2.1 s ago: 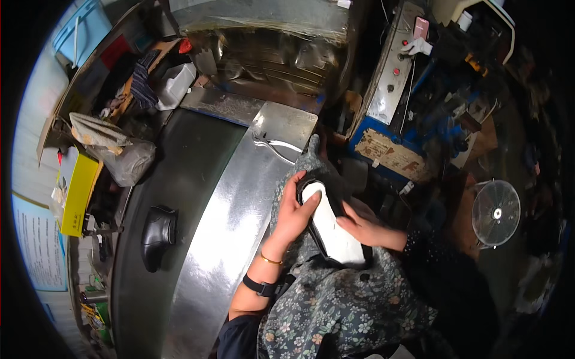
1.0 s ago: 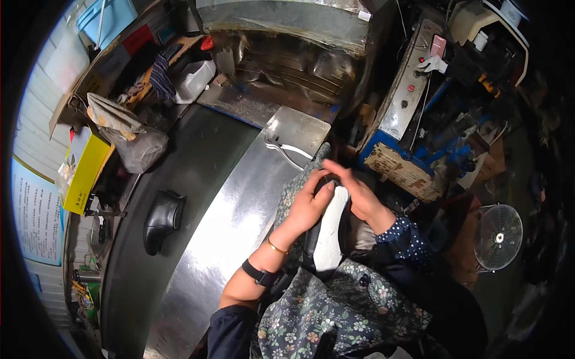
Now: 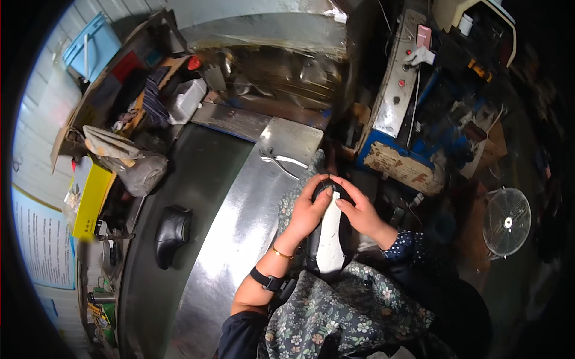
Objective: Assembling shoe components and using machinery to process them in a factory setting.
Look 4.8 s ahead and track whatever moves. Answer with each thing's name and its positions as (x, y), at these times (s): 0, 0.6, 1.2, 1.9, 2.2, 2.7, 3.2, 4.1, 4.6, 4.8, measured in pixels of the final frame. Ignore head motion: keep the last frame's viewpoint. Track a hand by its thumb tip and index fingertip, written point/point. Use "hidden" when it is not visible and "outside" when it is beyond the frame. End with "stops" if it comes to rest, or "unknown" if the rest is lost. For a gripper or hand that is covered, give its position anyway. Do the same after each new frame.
black ankle boot with white insole: (329, 230) (348, 233) (328, 166) (304, 96) stops
black ankle boot with white insole: (172, 234) (172, 234) (172, 234) (180, 221) (185, 213) (304, 211) (318, 228) (346, 223) (311, 232) (312, 234)
left hand: (331, 193)/(327, 178) (273, 222)/(269, 214) (251, 238)/(242, 227) (183, 244)/(174, 249) (195, 237)/(188, 240) (272, 250)/(282, 234) (316, 209)/(289, 177) (335, 193)/(313, 173) (299, 213)/(286, 212) (308, 231)/(291, 215)
right hand: (336, 203)/(333, 178) (395, 192)/(381, 194) (312, 99)/(307, 98) (348, 222)/(345, 219) (337, 223)/(334, 218) (356, 223)/(335, 146) (318, 208)/(311, 182) (350, 194)/(347, 181) (318, 233)/(333, 208) (322, 232)/(329, 208)

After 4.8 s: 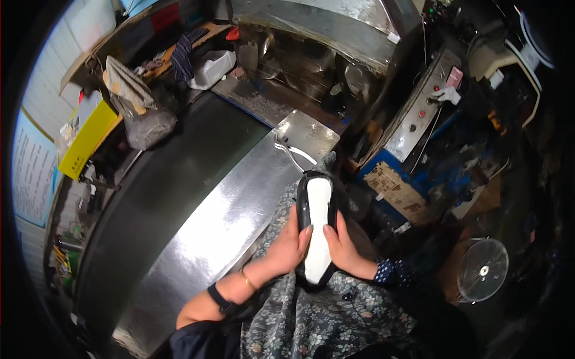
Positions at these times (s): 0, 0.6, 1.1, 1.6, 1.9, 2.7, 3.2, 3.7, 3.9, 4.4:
black ankle boot with white insole: (317, 228) (327, 233) (323, 231) (326, 230) (364, 247) (333, 99) stops
black ankle boot with white insole: hidden hidden (123, 236) (123, 236) (123, 236) (123, 236) (123, 236) (134, 231) (136, 222) (327, 214)
left hand: (312, 225)/(297, 205) (326, 185)/(325, 182) (330, 195)/(323, 177) (345, 225)/(320, 170) (348, 228)/(355, 205) (272, 186)/(266, 173) (244, 195)/(240, 182) (142, 244)/(131, 249) (146, 225)/(136, 232) (299, 257)/(281, 217)
right hand: (325, 228)/(335, 208) (359, 182)/(340, 177) (334, 184)/(317, 181) (349, 205)/(336, 174) (400, 230)/(379, 228) (309, 117)/(307, 113) (300, 218)/(295, 216) (294, 221)/(290, 218) (290, 221)/(286, 217) (318, 176)/(329, 144)

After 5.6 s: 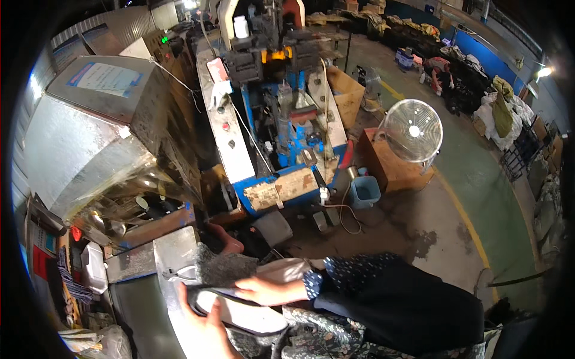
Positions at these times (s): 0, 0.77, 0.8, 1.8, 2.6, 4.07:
black ankle boot with white insole: (238, 312) (256, 301) (257, 301) (257, 306) (264, 297) (128, 223)
left hand: (217, 303)/(185, 287) (226, 296)/(203, 286) (226, 297)/(203, 285) (218, 293)/(205, 281) (249, 294)/(211, 278) (197, 301)/(185, 296)
right hand: (238, 297)/(237, 297) (247, 295)/(237, 277) (250, 297)/(238, 278) (214, 276)/(202, 274) (225, 270)/(206, 269) (198, 288)/(192, 287)

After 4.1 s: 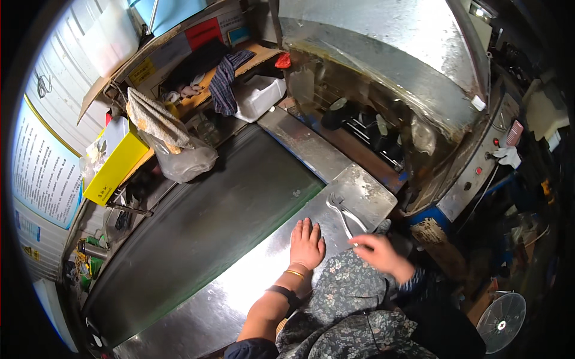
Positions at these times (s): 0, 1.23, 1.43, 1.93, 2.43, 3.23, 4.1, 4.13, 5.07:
left hand: (321, 239)/(317, 224) (320, 312)/(319, 292) (347, 306)/(348, 283) (340, 305)/(341, 285) (342, 304)/(342, 286) stops
right hand: (353, 250)/(349, 241) (343, 287)/(340, 282) (345, 284)/(342, 277) (344, 285)/(340, 278) (351, 289)/(347, 282) (421, 353)/(412, 350) outside outside (460, 351)/(460, 348)

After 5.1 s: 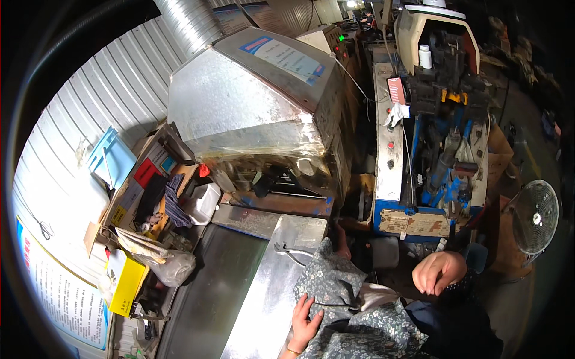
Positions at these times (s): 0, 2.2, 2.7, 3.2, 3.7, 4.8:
black ankle boot with white insole: hidden outside outside outside outside (201, 327)
left hand: (323, 313)/(313, 301) (324, 313)/(314, 300) (324, 313)/(314, 299) (287, 327)/(278, 317) outside (233, 342)/(211, 338)

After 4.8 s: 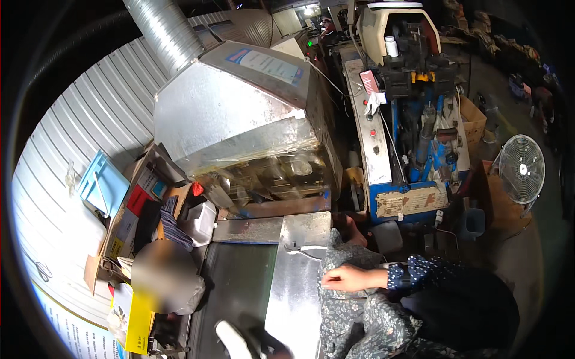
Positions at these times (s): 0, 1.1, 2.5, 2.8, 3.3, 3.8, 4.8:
black ankle boot with white insole: (235, 341) (394, 265) (362, 285) (373, 284) (352, 290) (354, 288) (366, 287)
left hand: (268, 353)/(243, 355) (357, 271)/(323, 251) (348, 280)/(327, 269) (352, 268)/(332, 259) (325, 282)/(312, 280) (328, 291)/(314, 280) (327, 279)/(321, 266)
right hand: (326, 288)/(326, 284) (343, 269)/(326, 255) (358, 278)/(354, 267) (365, 271)/(359, 257) (350, 286)/(351, 266) (354, 292)/(351, 269) (333, 270)/(319, 270)

